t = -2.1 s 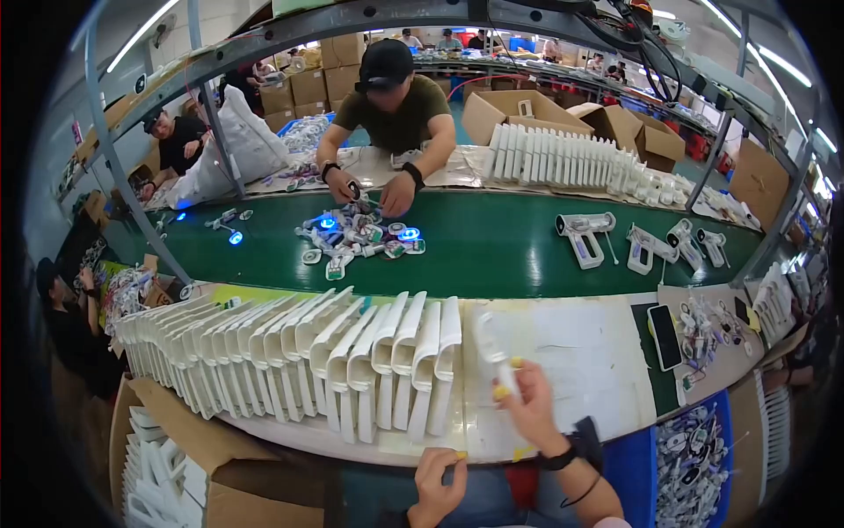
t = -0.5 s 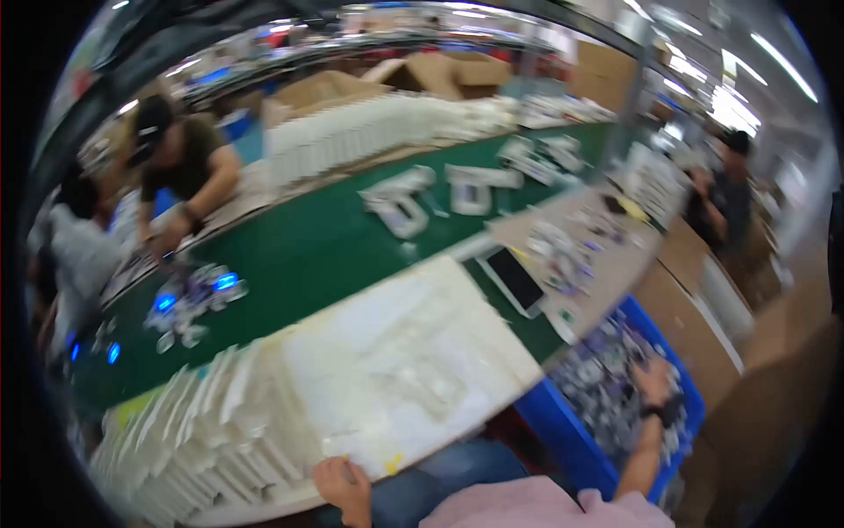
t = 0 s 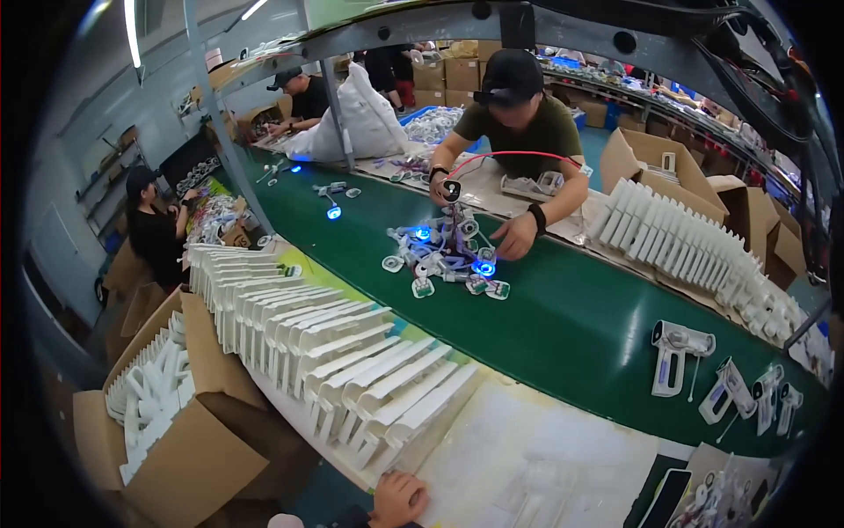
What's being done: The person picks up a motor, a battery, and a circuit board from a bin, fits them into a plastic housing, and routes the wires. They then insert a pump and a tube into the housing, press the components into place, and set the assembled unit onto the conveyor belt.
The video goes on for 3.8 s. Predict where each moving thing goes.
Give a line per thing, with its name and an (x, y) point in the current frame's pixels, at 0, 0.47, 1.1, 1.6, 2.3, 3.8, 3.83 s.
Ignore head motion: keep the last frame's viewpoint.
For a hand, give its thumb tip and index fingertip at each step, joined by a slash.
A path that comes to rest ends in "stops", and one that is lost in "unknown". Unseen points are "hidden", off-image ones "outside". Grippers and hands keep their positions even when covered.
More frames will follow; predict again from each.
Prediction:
left hand: (424, 492)/(423, 486) (412, 508)/(410, 502) (411, 492)/(406, 487) (445, 516)/(446, 509) outside/(473, 527) outside outside

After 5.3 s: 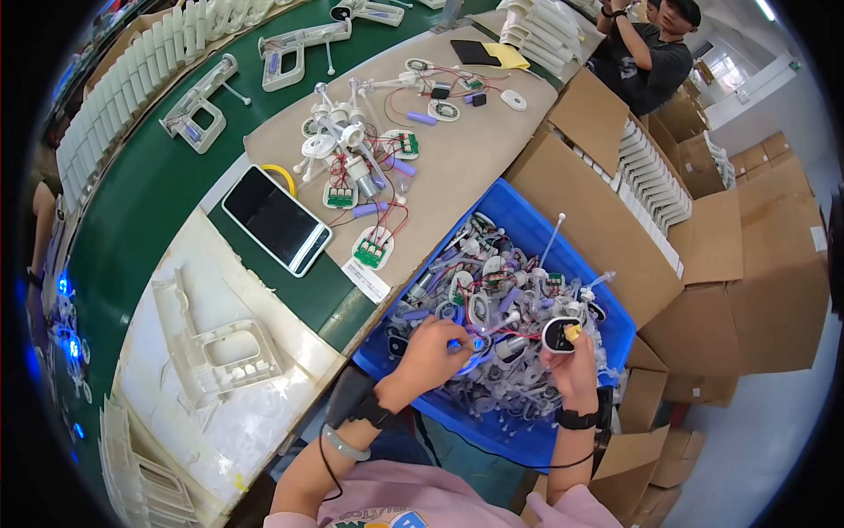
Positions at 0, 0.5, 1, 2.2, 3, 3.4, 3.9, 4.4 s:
wired motor, battery and control panel assembly: (525, 339) (560, 325) (500, 316) (560, 310) (385, 337) (381, 309) (437, 317) (362, 367)
left hand: (471, 352)/(468, 347) (441, 402)/(445, 404) (413, 324)/(417, 314) (515, 312)/(512, 304) (330, 312)/(350, 362) (333, 299)/(376, 309) (371, 298)/(395, 287) (338, 391)/(361, 394)
right hand: (568, 329)/(553, 329) (661, 279)/(637, 279) (580, 289)/(560, 285) (651, 283)/(625, 283) (424, 373)/(433, 343) (434, 318)/(429, 317) (597, 299)/(589, 304) (425, 341)/(426, 330)

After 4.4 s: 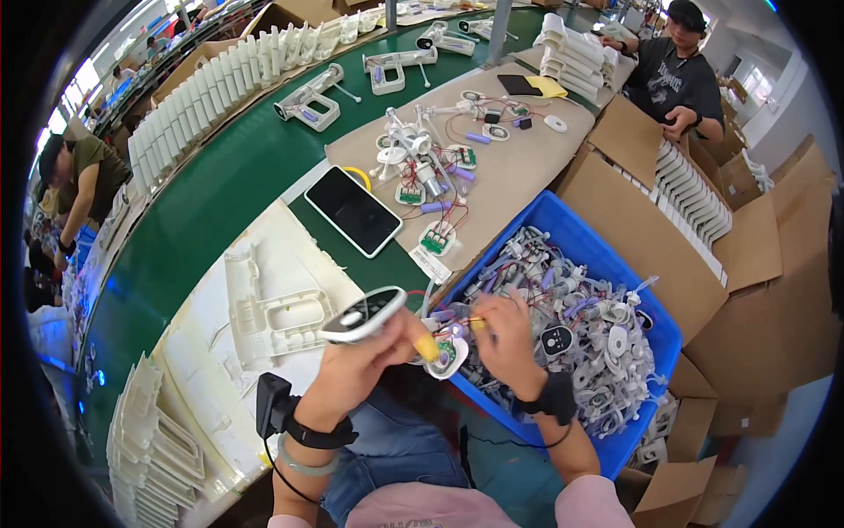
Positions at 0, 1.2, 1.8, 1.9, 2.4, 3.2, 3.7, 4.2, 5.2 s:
wired motor, battery and control panel assembly: (419, 330) (499, 307) (483, 322) (480, 322) (485, 322) (497, 249) (467, 275) (482, 329) (557, 286)
left hand: (399, 317)/(419, 327) (487, 298)/(502, 295) (488, 311)/(494, 304) (492, 306)/(495, 304) (496, 304)/(495, 325) (575, 167)/(573, 220) (457, 185)/(468, 203) (460, 300)/(471, 287) outside/(583, 78)
right hand: (479, 326)/(480, 315) (557, 327)/(567, 311) (512, 356)/(507, 346) (527, 350)/(518, 340) (532, 319)/(519, 321) (469, 360)/(481, 311) (535, 317)/(538, 303) (590, 295)/(589, 301) (715, 284)/(713, 260)

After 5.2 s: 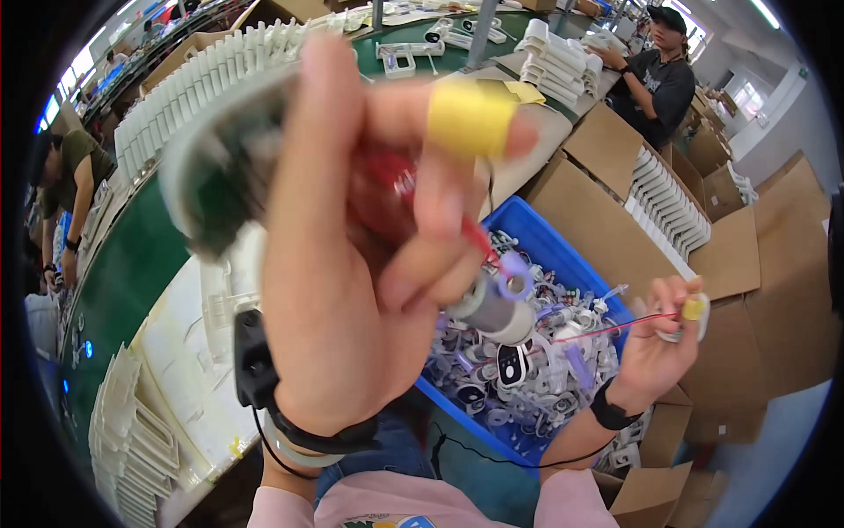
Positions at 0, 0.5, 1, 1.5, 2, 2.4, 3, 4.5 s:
wired motor, battery and control panel assembly: (481, 297) (468, 221) (404, 206) (369, 247) (413, 253) (361, 288) (405, 272) (281, 249)
left hand: (225, 46)/(413, 105) (432, 23)/(501, 75) (401, 92)/(411, 96) (323, 167)/(338, 164) (340, 137)/(365, 132) (312, 201)/(329, 196) (295, 150)/(333, 140) (238, 32)/(315, 11)
right hand: (676, 296)/(675, 271) (570, 317)/(588, 299) (436, 324)/(437, 295) (493, 304)/(491, 299) (470, 342)/(481, 325) (519, 332)/(512, 344) (511, 334)/(503, 344) (543, 366)/(548, 362)

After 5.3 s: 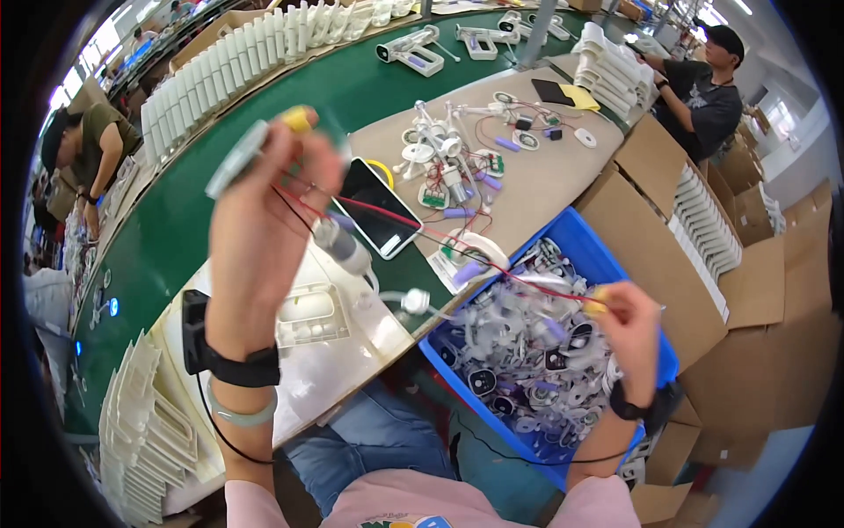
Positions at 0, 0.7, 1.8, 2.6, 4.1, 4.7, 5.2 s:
wired motor, battery and control panel assembly: (346, 248) (410, 242) (417, 268) (468, 402) (72, 268) (175, 218) (194, 222)
left hand: (271, 134)/(301, 118) (366, 107)/(404, 132) (411, 155)/(432, 176) (394, 413)/(403, 393) (71, 225)/(81, 228) (188, 233)/(195, 225) (170, 329)/(181, 302)
right hand: (585, 311)/(590, 303) (634, 330)/(632, 327) (457, 335)/(469, 327) (710, 324)/(680, 339) (68, 264)/(70, 263) (160, 165)/(161, 172) (320, 85)/(286, 108)

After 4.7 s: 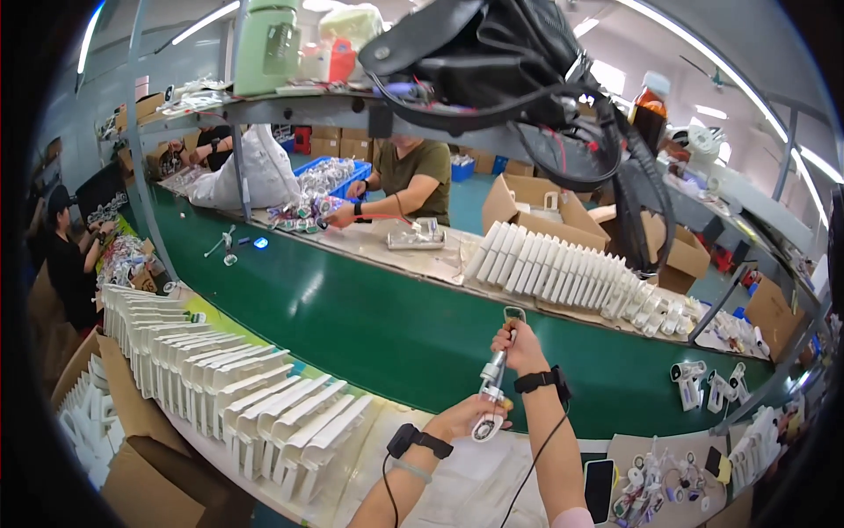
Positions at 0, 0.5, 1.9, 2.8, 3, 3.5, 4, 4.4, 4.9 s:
white plastic housing half: (471, 515) (471, 515) (471, 515) (471, 515) (471, 515) (471, 515) (471, 515) (471, 515) (449, 502)
wired motor, battery and control panel assembly: (494, 376) (484, 376) (519, 394) (518, 457) (539, 443) (544, 444) (551, 438) (514, 519) (499, 511)
left hand: (502, 406)/(508, 403) (387, 407)/(411, 400) outside/(511, 526) (531, 447)/(535, 442) (531, 452)/(542, 437) (536, 423)/(540, 417) (530, 422)/(521, 417) outside/(465, 524) outside
right hand: (508, 315)/(508, 325) (624, 372)/(590, 359) (535, 359)/(522, 356) (558, 431)/(546, 455) (565, 433)/(546, 455) (585, 430)/(569, 449) (600, 418)/(574, 426) (520, 525)/outside (505, 503)/(505, 518)

